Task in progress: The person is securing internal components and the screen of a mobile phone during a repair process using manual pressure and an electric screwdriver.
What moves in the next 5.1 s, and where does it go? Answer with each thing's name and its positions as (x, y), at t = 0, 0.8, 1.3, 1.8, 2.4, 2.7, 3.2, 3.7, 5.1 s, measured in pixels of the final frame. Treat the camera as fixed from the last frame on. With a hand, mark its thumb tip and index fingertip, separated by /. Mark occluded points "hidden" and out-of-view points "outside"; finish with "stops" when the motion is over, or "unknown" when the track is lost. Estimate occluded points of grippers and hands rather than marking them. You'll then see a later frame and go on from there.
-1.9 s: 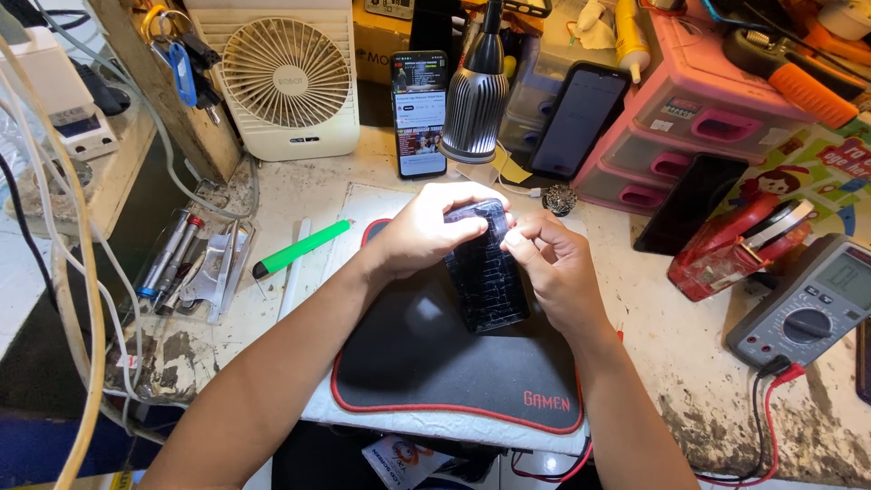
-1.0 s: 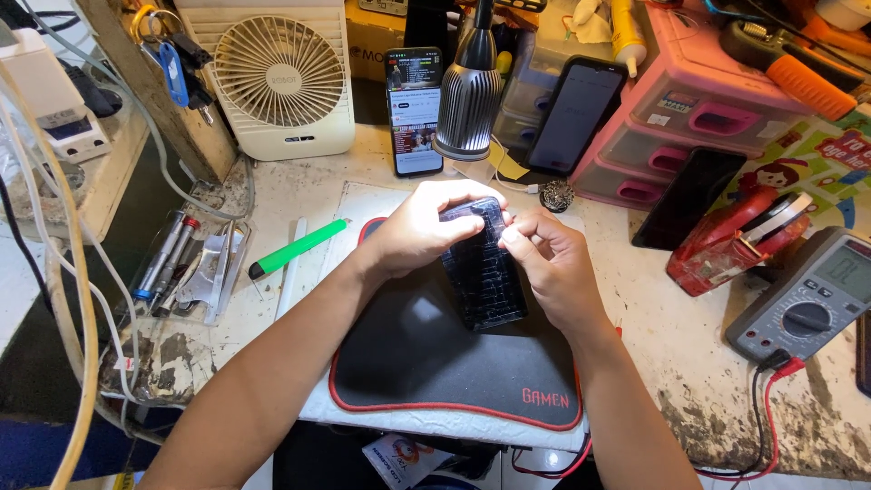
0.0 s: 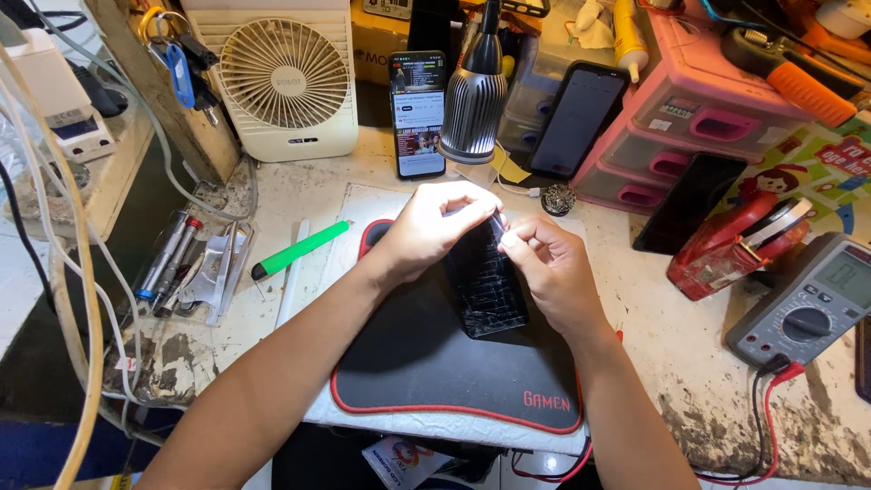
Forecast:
black phone with cracked screen: (486, 272) (484, 271) (486, 269) (486, 269) (486, 267) (486, 267) (477, 259) (488, 241) (486, 245)
left hand: (490, 203)/(501, 198) (491, 203)/(502, 199) (500, 209)/(513, 200) (497, 209)/(511, 200) (494, 208)/(508, 199) (494, 208)/(507, 199) (482, 194)/(493, 188) (467, 186)/(480, 184) (483, 205)/(461, 198)
right hand: (505, 240)/(501, 255) (506, 241)/(508, 261) (513, 245)/(517, 269) (512, 246)/(517, 269) (510, 246)/(516, 268) (509, 246)/(514, 268) (521, 228)/(501, 249) (503, 248)/(498, 224) (495, 252)/(494, 223)

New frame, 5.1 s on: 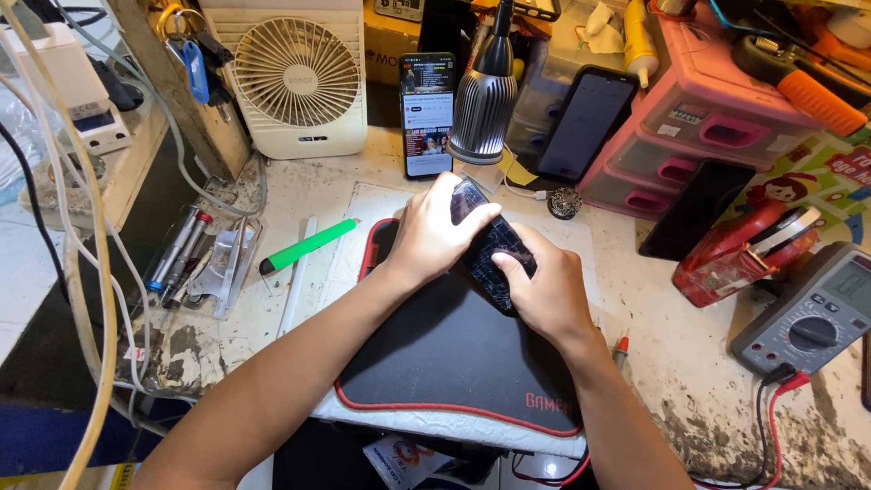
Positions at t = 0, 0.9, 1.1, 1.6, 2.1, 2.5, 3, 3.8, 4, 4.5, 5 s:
black phone with cracked screen: (491, 245) (497, 234) (495, 235) (487, 235) (486, 236) (486, 239) (482, 237) (534, 238) (534, 239) (529, 252) (518, 255)
green-handled craft knife: (309, 246) (309, 246) (309, 246) (309, 246) (309, 246) (309, 246) (309, 246) (341, 226) (348, 221) (486, 207) (422, 179)
left hand: (489, 205)/(467, 197) (502, 239)/(471, 185) (501, 235)/(470, 187) (495, 211)/(468, 193) (480, 188)/(468, 193) (469, 177)/(468, 192) (436, 156)/(465, 199) (347, 236)/(340, 228) (324, 233)/(325, 230) (483, 196)/(493, 200) (446, 162)/(434, 197)
right hand: (500, 252)/(500, 224) (500, 240)/(499, 214) (500, 241)/(497, 214) (498, 246)/(499, 219) (496, 247)/(500, 221) (493, 246)/(496, 220) (492, 250)/(493, 222) (536, 230)/(551, 213) (532, 227)/(545, 209) (529, 239)/(537, 226) (519, 250)/(527, 244)

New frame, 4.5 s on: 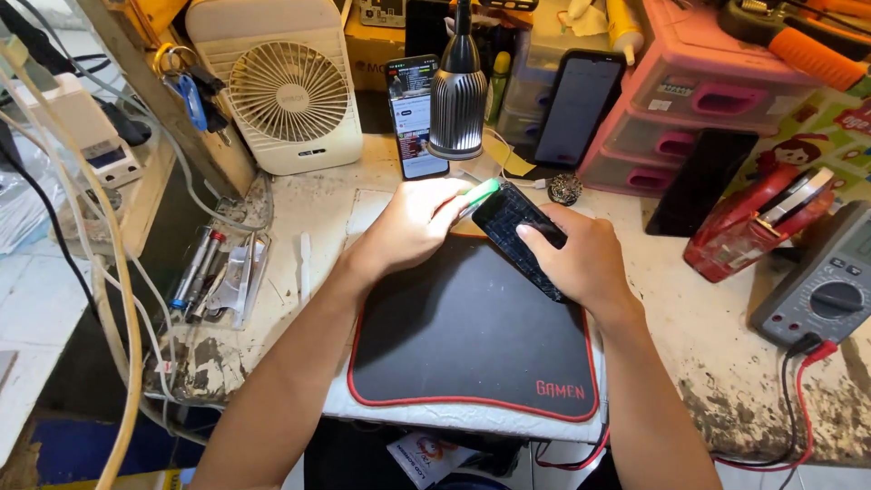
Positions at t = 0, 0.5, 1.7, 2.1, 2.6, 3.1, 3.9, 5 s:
black phone with cracked screen: (524, 241) (512, 245) (506, 282) (500, 295) stops
green-handled craft knife: (470, 201) (409, 181) (415, 190) (473, 236) (480, 239) (473, 232) (472, 232) (445, 242)
left hand: (469, 191)/(481, 194) (433, 162)/(425, 197) (454, 211)/(427, 206) (488, 241)/(476, 249) (488, 238)/(483, 252) (491, 226)/(478, 257) (491, 232)/(473, 261) (491, 211)/(473, 250)
right hand: (523, 229)/(531, 215) (515, 240)/(523, 233) (497, 268)/(497, 252) (508, 240)/(503, 228) (509, 236)/(507, 233) (573, 205)/(561, 205) (518, 225)/(514, 223) (524, 229)/(522, 229)

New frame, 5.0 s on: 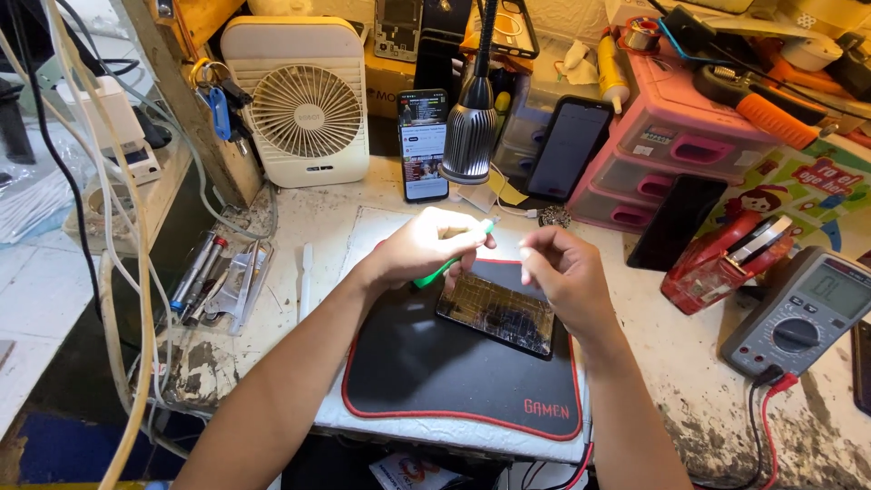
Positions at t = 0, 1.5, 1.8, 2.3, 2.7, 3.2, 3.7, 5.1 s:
black phone with cracked screen: (497, 313) (491, 307) (507, 280) (523, 271) (522, 271) (510, 263) (507, 275) (516, 273)
green-handled craft knife: (452, 257) (436, 211) (475, 227) (492, 239) (491, 239) (468, 234) (469, 239) (453, 241)
left hand: (494, 233)/(475, 267) (433, 217)/(435, 217) (475, 233)/(475, 229) (489, 249)/(499, 220) (484, 246)/(500, 217) (491, 245)/(487, 234) (495, 250)/(479, 256) (474, 239)/(487, 229)
right hand: (521, 252)/(519, 252) (479, 336)/(488, 280) (494, 286)/(508, 258) (512, 264)/(528, 243) (511, 264)/(528, 243) (511, 275)/(512, 259) (515, 277)/(508, 261) (518, 274)/(512, 251)

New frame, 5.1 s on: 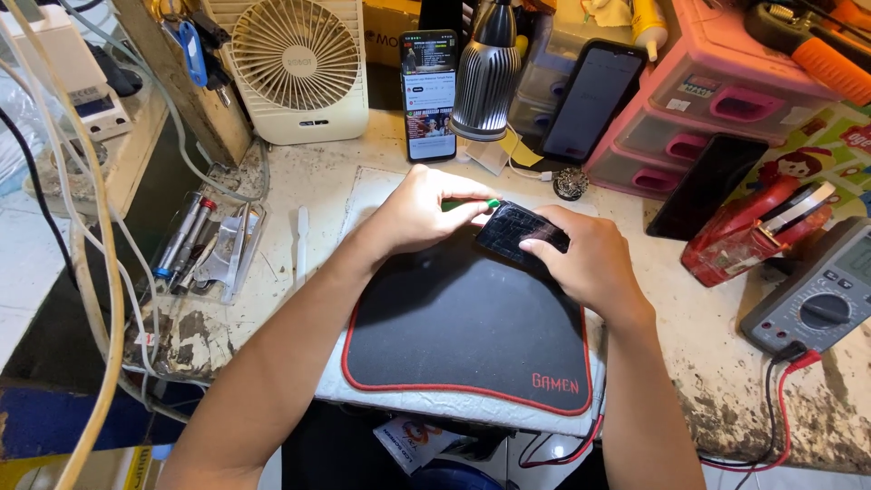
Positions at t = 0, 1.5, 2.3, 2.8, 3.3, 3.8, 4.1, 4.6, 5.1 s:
black phone with cracked screen: (528, 241) (529, 242) (523, 246) (520, 243) (512, 248) stops
left hand: (484, 204)/(498, 192) (486, 205)/(498, 208) (478, 211)/(494, 210) (486, 207)/(487, 213) (477, 217)/(468, 229) (479, 218)/(461, 228) (477, 217)/(467, 233) (482, 226)/(461, 235) (485, 227)/(470, 234)
right hand: (530, 243)/(525, 217) (531, 244)/(526, 219) (526, 246)/(524, 225) (525, 244)/(523, 223) (514, 255)/(509, 233) (511, 251)/(507, 231) stops

